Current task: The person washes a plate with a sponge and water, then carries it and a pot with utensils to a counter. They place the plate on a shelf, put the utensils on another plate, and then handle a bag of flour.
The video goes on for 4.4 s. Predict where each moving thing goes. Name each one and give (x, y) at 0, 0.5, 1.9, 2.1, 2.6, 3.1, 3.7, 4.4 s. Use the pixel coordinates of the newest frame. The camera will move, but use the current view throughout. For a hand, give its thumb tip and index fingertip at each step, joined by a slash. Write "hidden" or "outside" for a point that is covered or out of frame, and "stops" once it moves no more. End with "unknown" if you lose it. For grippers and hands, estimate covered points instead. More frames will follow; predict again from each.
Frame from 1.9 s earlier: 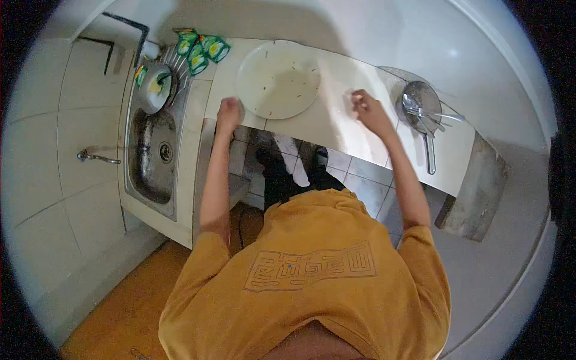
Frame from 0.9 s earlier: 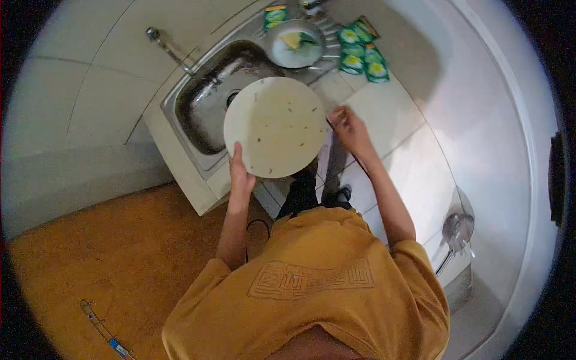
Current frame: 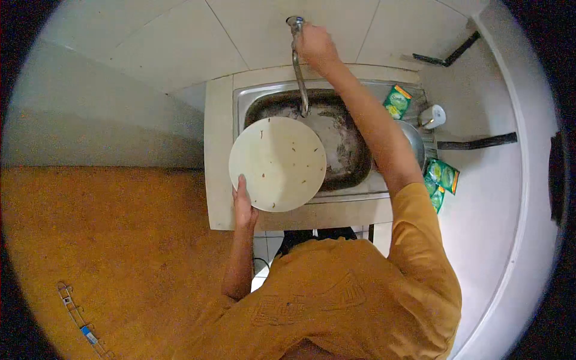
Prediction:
large white plate: (277, 164) (277, 160) (304, 156) (306, 154) (306, 152) (310, 154) (305, 150) (310, 155)
yellow and green sponge: hidden hidden (358, 140) (328, 149) (315, 172) (325, 149) (324, 167) (296, 161)
left hand: (242, 174)/(243, 167) (243, 169)/(244, 164) (274, 154)/(273, 155) (276, 154)/(275, 153) (275, 152)/(275, 153) (280, 154)/(276, 152) (275, 153)/(274, 152) (280, 156)/(282, 157)
right hand: (290, 32)/(304, 33) (337, 34)/(343, 25) (359, 132)/(357, 126) (332, 137)/(329, 133) (315, 182)/(308, 166) (326, 154)/(318, 141) (329, 166)/(326, 150) (304, 165)/(295, 150)

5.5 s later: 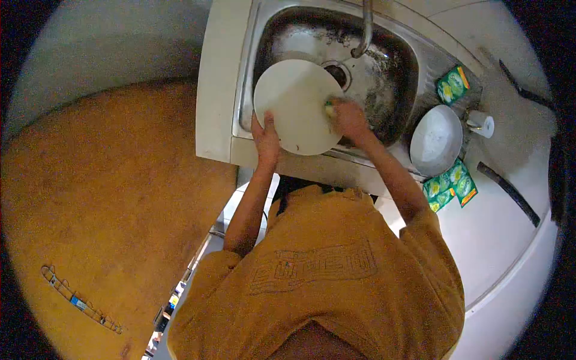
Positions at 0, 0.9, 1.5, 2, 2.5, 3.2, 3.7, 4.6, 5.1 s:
large white plate: (300, 107) (297, 119) (300, 119) (314, 119) (318, 120) (322, 134) (315, 133) (320, 130) (319, 127)
yellow and green sponge: (330, 109) (304, 104) (301, 116) (354, 98) (357, 107) (308, 97) (322, 104) (299, 127) (288, 119)
left hand: (269, 110)/(262, 105) (266, 125)/(260, 119) (270, 125)/(261, 119) (284, 96)/(285, 92) (301, 135)/(285, 115) (299, 142)/(291, 124) (292, 143)/(283, 128) (293, 138)/(285, 126) (291, 136)/(283, 124)
right hand: (332, 116)/(333, 103) (306, 108)/(306, 98) (306, 124)/(302, 111) (346, 97)/(349, 94) (352, 107)/(352, 104) (311, 105)/(303, 90) (326, 112)/(328, 101) (305, 131)/(302, 114) (295, 127)/(290, 107)

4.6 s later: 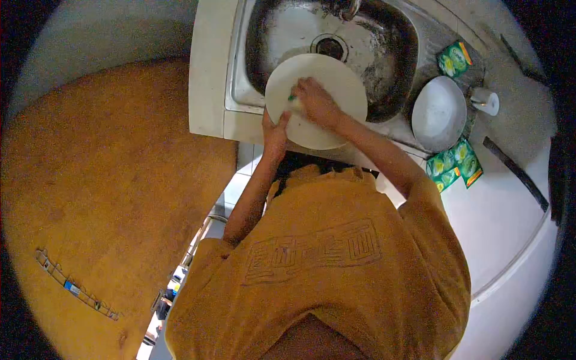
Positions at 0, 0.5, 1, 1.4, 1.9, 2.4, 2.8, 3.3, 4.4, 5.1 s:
large white plate: (316, 101) (315, 98) (318, 99) (315, 86) (332, 49) (322, 49) (330, 42) (353, 28) (360, 24) (341, 38)
yellow and green sponge: (295, 100) (283, 92) (296, 89) (354, 95) (436, 114) (433, 125) stops
left hand: (288, 109)/(279, 98) (286, 107)/(277, 96) (289, 104)/(280, 92) (284, 90)/(277, 79) (298, 46)/(289, 34) (287, 47)/(280, 36) (290, 33)/(286, 29) (337, 49)/(304, 29) (345, 44)/(304, 30) (346, 28)/(342, 1)
right hand: (300, 103)/(297, 86) (289, 99)/(284, 78) (294, 92)/(299, 73) (355, 100)/(365, 84) (438, 106)/(464, 100) (313, 17)/outside (365, 46)/(361, 30) (392, 35)/(385, 34) (399, 42)/(394, 39) (383, 51)/(377, 47)

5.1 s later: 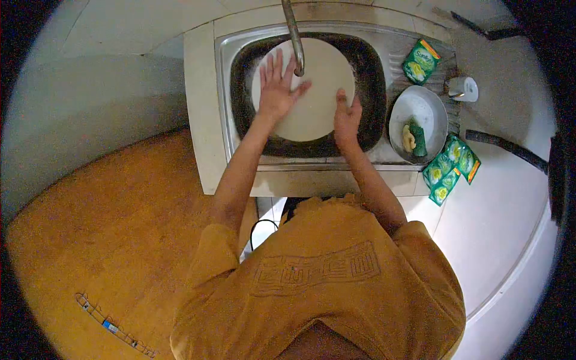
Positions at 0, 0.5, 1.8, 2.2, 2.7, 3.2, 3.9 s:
large white plate: (303, 89) (290, 91) (301, 97) (281, 100) (336, 114) (318, 131) (282, 96)
left hand: (307, 77)/(295, 52) (299, 72)/(289, 48) (257, 99)/(258, 94) (238, 105)/(237, 102) (305, 94)/(304, 98) (281, 80)/(304, 88) (236, 110)/(251, 99)
right hand: (342, 89)/(338, 85) (325, 86)/(324, 83) (264, 94)/(262, 66) (307, 73)/(312, 63) (362, 127)/(364, 117) (341, 159)/(328, 135) (278, 109)/(258, 92)

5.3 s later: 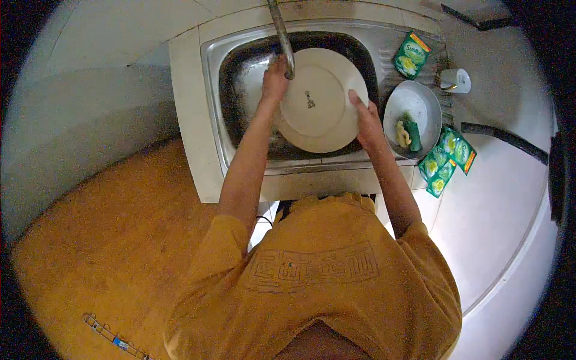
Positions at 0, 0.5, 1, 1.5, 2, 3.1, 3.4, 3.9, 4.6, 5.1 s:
large white plate: (320, 100) (322, 96) (348, 122) (315, 146) (290, 120) (316, 108) (377, 107) (398, 124) (398, 135) (387, 133)
left hand: (292, 66)/(282, 55) (291, 59)/(285, 53) (299, 97)/(313, 107) (272, 127)/(285, 123) (257, 127)/(258, 116) (273, 94)/(269, 88) (294, 63)/(299, 62) outside outside outside
right hand: (353, 92)/(346, 90) (358, 92)/(351, 90) (364, 155)/(364, 152) (343, 180)/(315, 170) (262, 97)/(248, 78) (354, 95)/(342, 86) (408, 108)/(408, 90) (430, 132)/(429, 116) (433, 145)/(429, 130) (422, 144)/(420, 127)

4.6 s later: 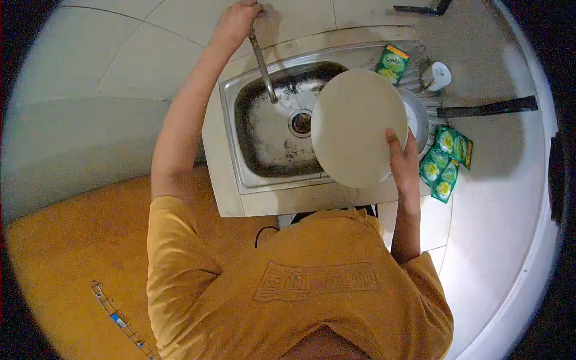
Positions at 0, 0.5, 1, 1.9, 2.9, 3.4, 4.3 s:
large white plate: (359, 128) (351, 129) (338, 159) (359, 209) (396, 321) (399, 321) (355, 359)
metal strainer pot with utensils: hidden hidden (405, 334) (405, 334) (408, 342) (407, 346) outside
chrome faucet handle: (256, 10) (245, 17) (244, 6) (247, 17) (247, 17) (247, 17) hidden
left hand: (253, 22)/(259, 12) (244, 31)/(248, 23) (252, 17)/(248, 11) (311, 185)/(320, 177) (386, 326)/(391, 316) (398, 323)/(402, 311) outside/(376, 354)
right hand: (392, 128)/(392, 118) (382, 130)/(385, 120) (371, 172)/(378, 162) (382, 251)/(396, 235) (390, 345)/(391, 342) (390, 346)/(390, 344) outside

